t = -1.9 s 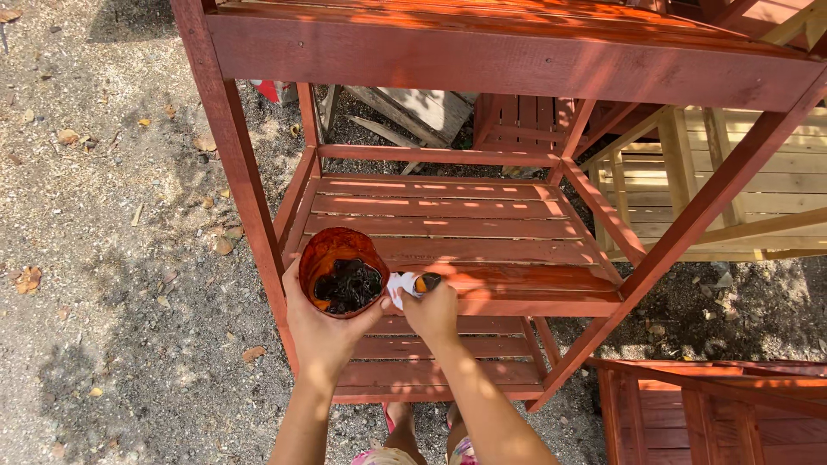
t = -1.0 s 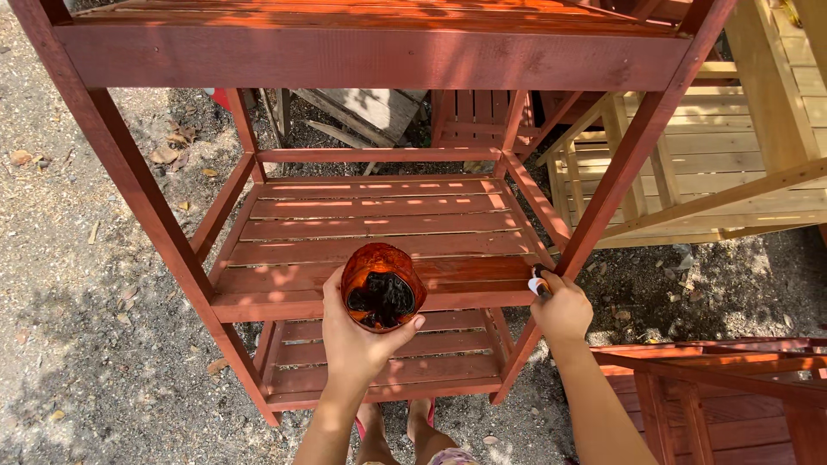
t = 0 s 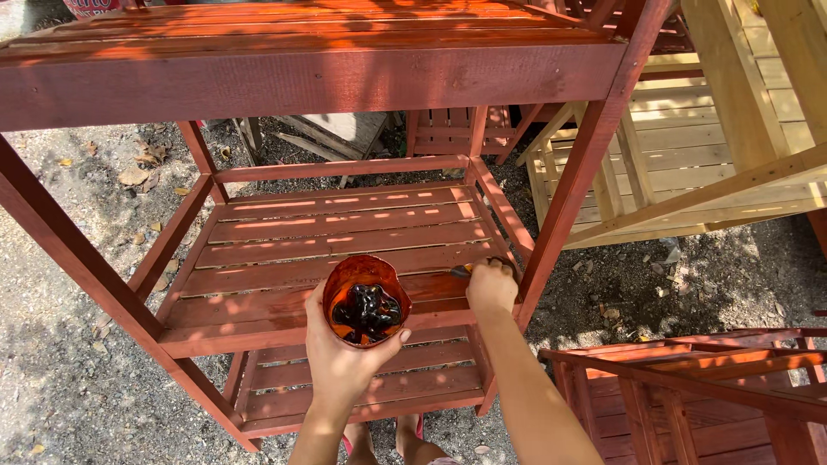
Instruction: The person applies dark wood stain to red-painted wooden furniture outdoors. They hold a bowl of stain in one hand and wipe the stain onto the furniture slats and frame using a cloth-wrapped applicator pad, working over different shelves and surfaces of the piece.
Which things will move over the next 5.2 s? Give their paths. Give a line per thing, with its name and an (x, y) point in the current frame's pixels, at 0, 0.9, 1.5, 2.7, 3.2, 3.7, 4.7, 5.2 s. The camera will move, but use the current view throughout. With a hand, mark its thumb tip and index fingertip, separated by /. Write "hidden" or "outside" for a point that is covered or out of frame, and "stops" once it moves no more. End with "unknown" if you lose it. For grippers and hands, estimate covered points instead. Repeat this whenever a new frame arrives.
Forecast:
red-stained plastic cup: (366, 301) (226, 301) (140, 301) (172, 289) (182, 281) (170, 299) (127, 328) (28, 341)
cloth-wrapped brush with orange and black handle: (478, 269) (392, 279) (408, 283) (391, 263) (391, 262) (316, 265) (287, 272) (297, 279)
left hand: (405, 331)/(342, 277) (273, 322)/(194, 285) (190, 323)/(113, 284) (215, 307)/(141, 273) (227, 298)/(154, 265) (220, 314)/(136, 284) (180, 337)/(94, 317) (87, 349)/outside
right hand: (478, 275)/(481, 265) (394, 283)/(396, 273) (396, 293)/(393, 275) (380, 259)/(386, 256) (381, 270)/(384, 255) (304, 276)/(299, 259) (276, 284)/(270, 268) (285, 293)/(280, 279)

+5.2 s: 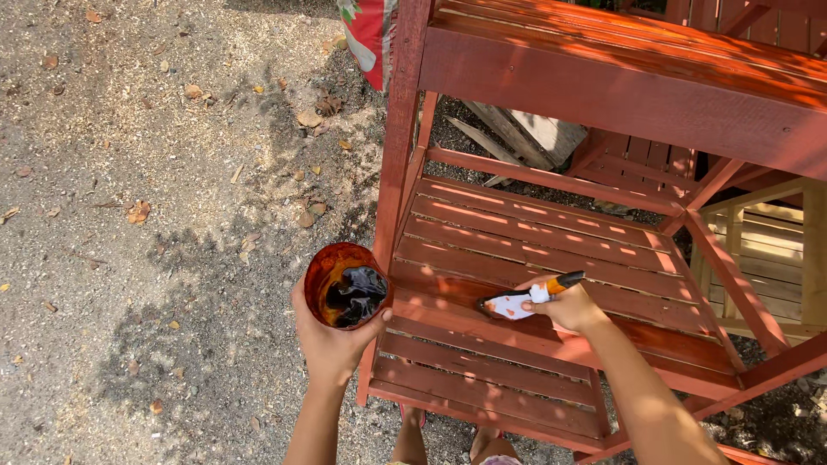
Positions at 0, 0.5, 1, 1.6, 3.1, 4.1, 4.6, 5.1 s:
red-stained plastic cup: (348, 287) (310, 281) (312, 265) (336, 262) (328, 273) (524, 346) (680, 405) outside
cloth-wrapped brush with orange and black handle: (530, 296) (420, 253) (530, 287) (543, 281) (528, 307) (712, 385) outside outside
left hand: (389, 311)/(322, 269) (354, 304)/(287, 264) (350, 290)/(287, 245) (374, 290)/(312, 241) (368, 302)/(305, 252) (564, 394)/(500, 312) outside/(647, 360) outside
right hand: (514, 305)/(509, 289) (405, 259)/(419, 249) (512, 286)/(520, 272) (520, 279)/(529, 269) (507, 311)/(509, 290) (689, 385)/(722, 375) outside outside

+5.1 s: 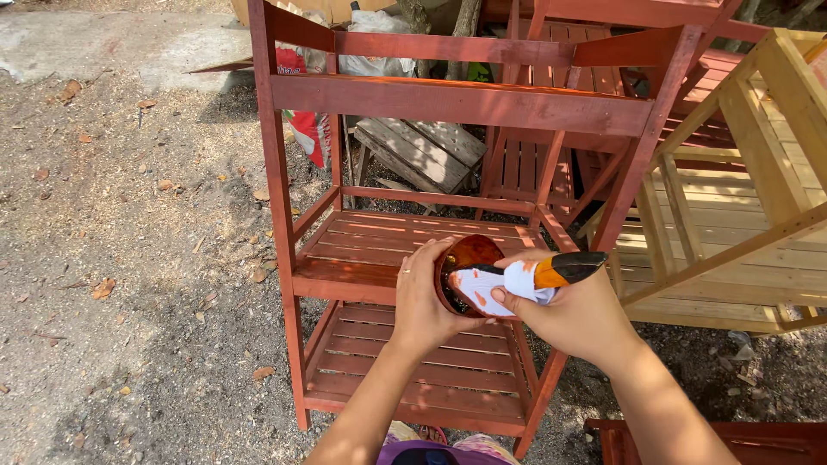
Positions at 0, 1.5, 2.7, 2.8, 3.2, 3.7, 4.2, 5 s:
red-stained plastic cup: (468, 274) (394, 297) (450, 351) (452, 358) (462, 378) (463, 375) (458, 383) (454, 379)
cloth-wrapped brush with orange and black handle: (519, 280) (447, 312) (562, 448) (548, 428) (534, 366) (542, 364) (534, 375) (515, 406)
left hand: (487, 317)/(450, 241) (409, 340)/(373, 261) (463, 393)/(432, 320) (467, 393)/(434, 327) (478, 409)/(445, 351) (478, 404)/(449, 346) (472, 411)/(446, 355) (469, 407)/(443, 352)
right hand: (501, 296)/(503, 270) (418, 314)/(435, 293) (539, 443)/(551, 422) (537, 439)/(548, 410) (529, 376)/(527, 362) (533, 374)/(537, 365) (525, 380)/(529, 374) (505, 405)/(509, 400)

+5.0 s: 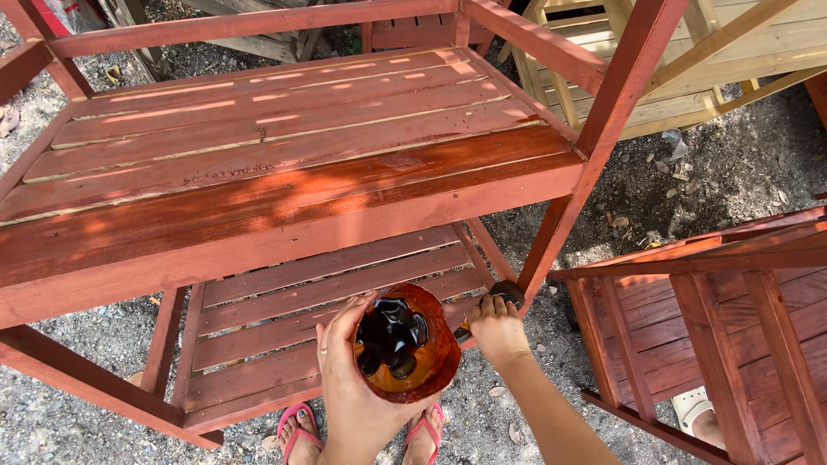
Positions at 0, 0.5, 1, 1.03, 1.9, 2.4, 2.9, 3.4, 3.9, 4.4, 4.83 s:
red-stained plastic cup: (404, 344) (421, 346) (429, 356) (430, 356) (436, 352) (444, 366) (477, 371) (509, 430) outside hidden hidden
cloth-wrapped brush with orange and black handle: (491, 307) (495, 300) (507, 313) (503, 319) (540, 280) (527, 361) (618, 343) (740, 418) outside outside (597, 445)
left hand: (445, 380)/(368, 304) (458, 383)/(381, 305) (463, 392)/(393, 316) (464, 392)/(393, 316) (476, 389)/(396, 312) (481, 404)/(405, 327) (517, 417)/(435, 326) outside/(448, 374) outside unknown
right hand: (477, 310)/(480, 303) (485, 307)/(484, 288) (502, 317)/(502, 292) (497, 319)/(498, 295) (542, 290)/(539, 264) (528, 366)/(522, 342) (602, 336)/(617, 323) (729, 413)/(725, 390) outside outside (616, 454)/(572, 362)

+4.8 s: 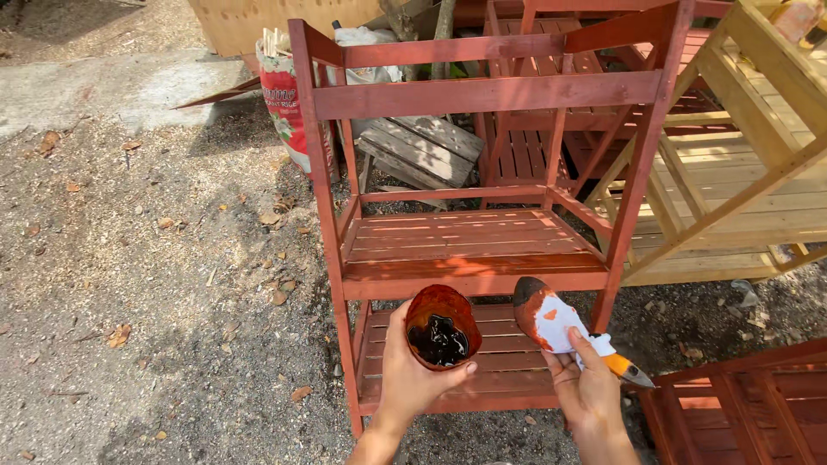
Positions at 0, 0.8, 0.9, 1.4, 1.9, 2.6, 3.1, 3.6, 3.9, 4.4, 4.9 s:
red-stained plastic cup: (442, 328) (263, 279) (259, 278) (269, 288) (262, 280) (260, 268) (258, 270) (251, 294) (262, 308) (266, 332) (281, 335)
cloth-wrapped brush with orange and black handle: (575, 333) (313, 174) (309, 166) (315, 268) (310, 175) (293, 44) (320, 185) (325, 192) (333, 307) (356, 287) (346, 364)
left hand: (474, 364)/(422, 302) (293, 301)/(237, 260) (288, 298)/(234, 261) (298, 304)/(248, 273) (294, 295)/(241, 266) (290, 286)/(237, 255) (288, 282)/(233, 258) (278, 309)/(235, 279) (283, 328)/(244, 292) (284, 350)/(254, 314) (298, 356)/(266, 315)
right hand: (575, 326)/(571, 316) (301, 172)/(303, 149) (297, 165)/(293, 143) (321, 278)/(294, 257) (316, 180)/(291, 158) (292, 48)/(277, 22) (313, 185)/(309, 163) (330, 197)/(317, 177) (332, 306)/(331, 286) (348, 287)/(353, 274) (346, 367)/(344, 345)

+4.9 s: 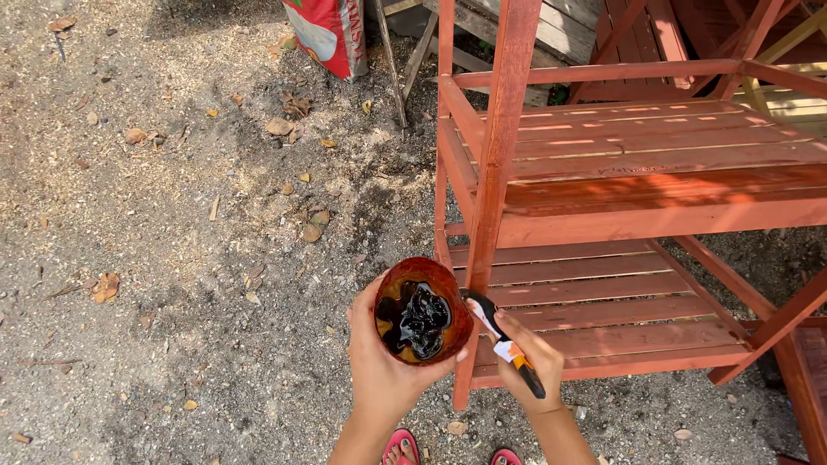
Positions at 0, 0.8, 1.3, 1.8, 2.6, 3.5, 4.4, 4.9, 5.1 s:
red-stained plastic cup: (423, 311) (423, 299) (431, 310) (471, 325) (524, 336) (415, 403) (420, 379) (409, 384) (409, 390)
cloth-wrapped brush with orange and black handle: (503, 342) (531, 282) (498, 362) (683, 358) (633, 354) (502, 329) (515, 293) (512, 314) (489, 387)
left hand: (465, 350)/(385, 275) (469, 342)/(379, 263) (478, 348)/(393, 275) (497, 363)/(438, 289) (552, 355)/(542, 320) (455, 418)/(373, 385) (464, 396)/(372, 357) (459, 398)/(361, 361) (453, 407)/(368, 372)
right hand: (498, 344)/(497, 312) (523, 277)/(529, 252) (500, 374)/(485, 336) (628, 365)/(633, 321) (566, 359)/(577, 317) (518, 341)/(490, 313) (526, 303)/(507, 274) (519, 322)/(501, 294) (493, 388)/(476, 368)

